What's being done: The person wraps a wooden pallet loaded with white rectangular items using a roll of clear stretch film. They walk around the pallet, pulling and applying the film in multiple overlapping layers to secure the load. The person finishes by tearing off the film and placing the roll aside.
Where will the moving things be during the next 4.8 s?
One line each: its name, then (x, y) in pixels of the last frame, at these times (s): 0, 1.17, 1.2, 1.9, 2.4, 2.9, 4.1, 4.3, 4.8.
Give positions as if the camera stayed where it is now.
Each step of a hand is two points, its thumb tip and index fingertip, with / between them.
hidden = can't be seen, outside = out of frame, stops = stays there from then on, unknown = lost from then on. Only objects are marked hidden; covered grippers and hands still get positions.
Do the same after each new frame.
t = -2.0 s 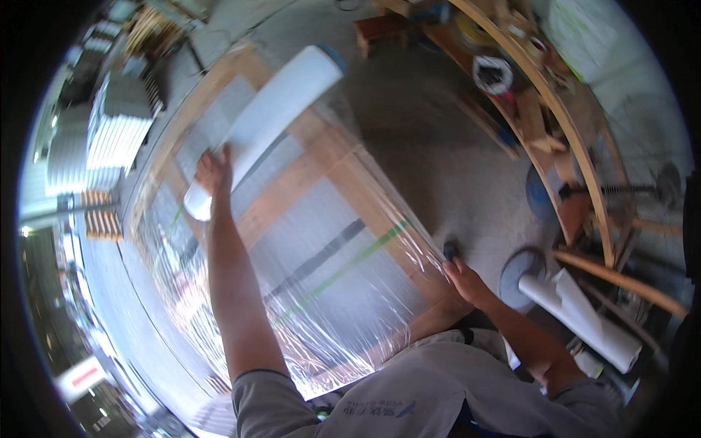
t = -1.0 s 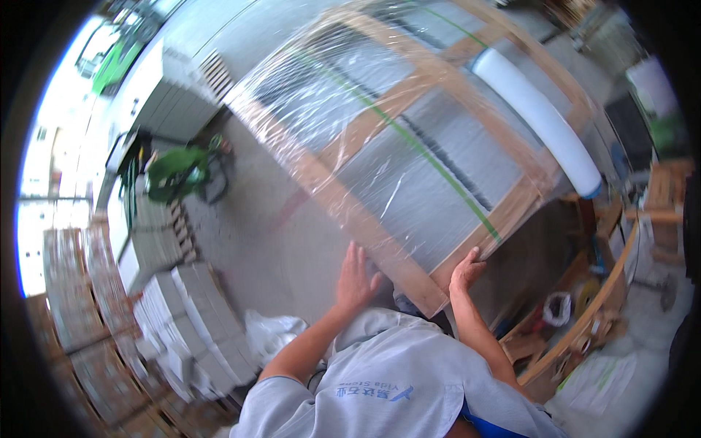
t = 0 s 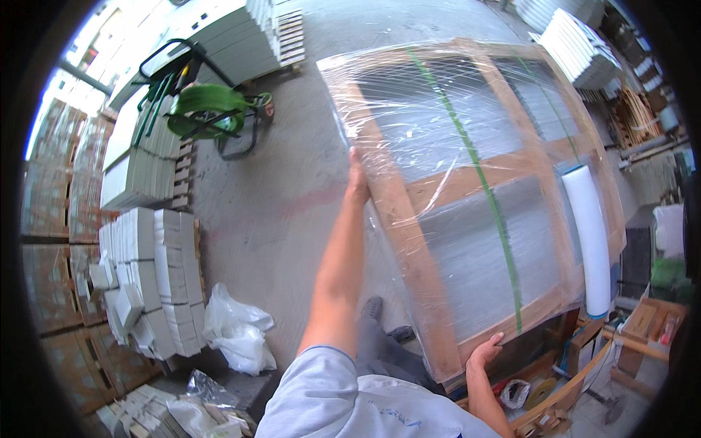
roll of clear stretch film with blue end caps: (592, 239) (592, 239) (592, 239) (592, 239) (597, 244) (599, 236) (604, 215) (605, 216) (614, 214)
left hand: (351, 149)/(378, 147) (390, 265)/(379, 250) (398, 275)/(380, 256) (571, 262)/(561, 242) (603, 254)/(595, 233) (604, 244)/(596, 232) (612, 232)/(608, 237) (612, 232)/(613, 234) (619, 219)/(620, 226)
right hand: (502, 333)/(494, 343) (486, 330)/(484, 338) (484, 329)/(483, 337) (550, 353)/(540, 354) (623, 247)/(617, 248) (608, 246)/(609, 245) (591, 157)/(584, 155) (589, 159)/(584, 156) (599, 157)/(589, 150)

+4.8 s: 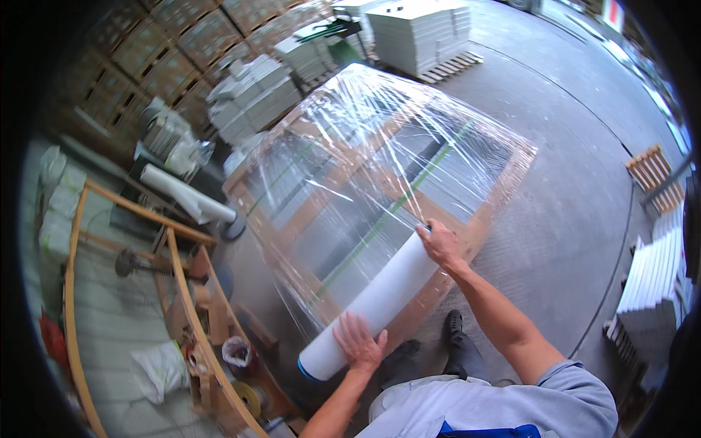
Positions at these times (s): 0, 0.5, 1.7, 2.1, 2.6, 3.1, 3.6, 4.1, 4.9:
roll of clear stretch film with blue end caps: (376, 303) (368, 310) (480, 380) (476, 380) (483, 376) (481, 377) (485, 378) (493, 380) (498, 383)
left hand: (384, 332)/(360, 315) (301, 353)/(299, 364) (418, 411)/(427, 417) (421, 404)/(430, 410) (424, 405)/(432, 409) (421, 404)/(430, 410) (423, 405)/(432, 411) (432, 410)/(439, 416) (439, 419)/(448, 424)
right hand: (420, 229)/(430, 226) (416, 233)/(428, 229) (521, 347)/(524, 340) (521, 359)/(518, 358) (435, 369)/(435, 357) (453, 343)/(447, 327) (491, 350)/(477, 338) (484, 340)/(483, 333) (498, 346)/(498, 346)

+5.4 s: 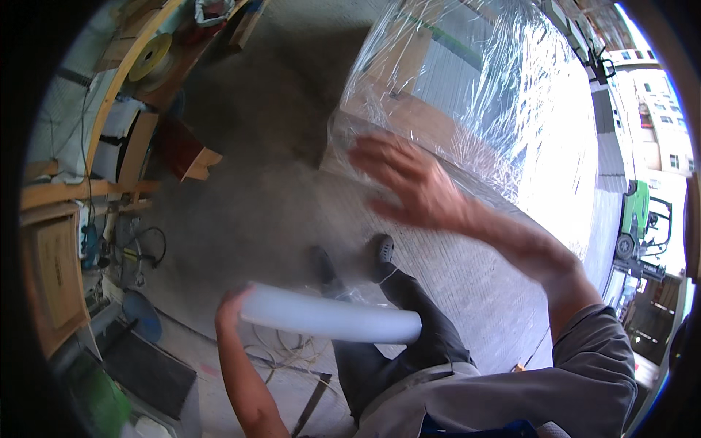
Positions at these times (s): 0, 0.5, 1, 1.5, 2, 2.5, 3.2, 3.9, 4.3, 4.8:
roll of clear stretch film with blue end caps: (329, 319) (318, 321) (292, 363) (335, 391) (271, 347) (200, 237) (193, 90) (197, 54) (185, 52) (181, 113)
left hand: (252, 286)/(251, 294) (281, 336)/(275, 346) (282, 388)/(286, 398) (319, 393)/(319, 405) (272, 350)/(265, 366) (191, 259)/(176, 273) (182, 102)/(161, 117) (188, 60)/(173, 65) (189, 54)/(173, 70) (175, 116)/(172, 142)
right hand: (370, 199)/(355, 161) (428, 191)/(412, 171) (473, 209)/(464, 200) (418, 221)/(406, 194) (346, 171)/(348, 165) (381, 34)/(383, 27) (400, 1)/outside outside outside (286, 3)/outside

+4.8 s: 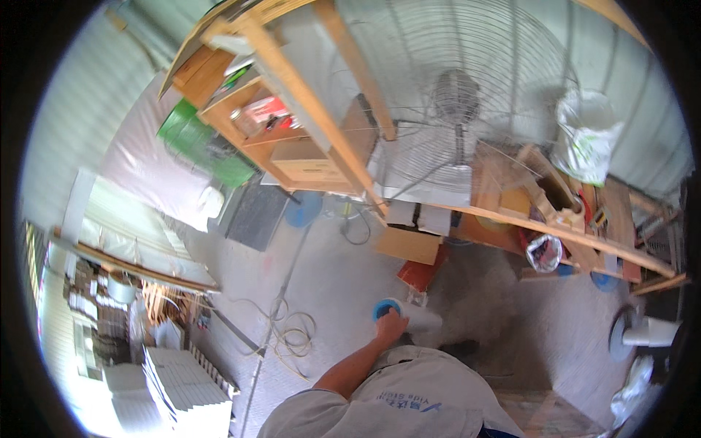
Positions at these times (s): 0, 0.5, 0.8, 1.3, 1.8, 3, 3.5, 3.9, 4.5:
roll of clear stretch film with blue end caps: (412, 319) (343, 314) (305, 324) (274, 331) (246, 313) (160, 182) (182, 169) (194, 170) (195, 171)
left hand: (408, 317)/(394, 315) (342, 317)/(332, 319) (307, 321)/(300, 328) (268, 326)/(267, 337) (239, 310)/(237, 318) (148, 179)/(147, 183) (176, 161)/(173, 163) (192, 162)/(189, 162) (188, 172)/(188, 171)
right hand: (501, 364)/(515, 356) (439, 326)/(447, 321) (415, 294)/(421, 293) (363, 234)/(369, 235) (319, 225)/(323, 229) (269, 231)/(270, 234) (261, 259)/(261, 264) (255, 261)/(258, 266) (251, 268)/(252, 272)

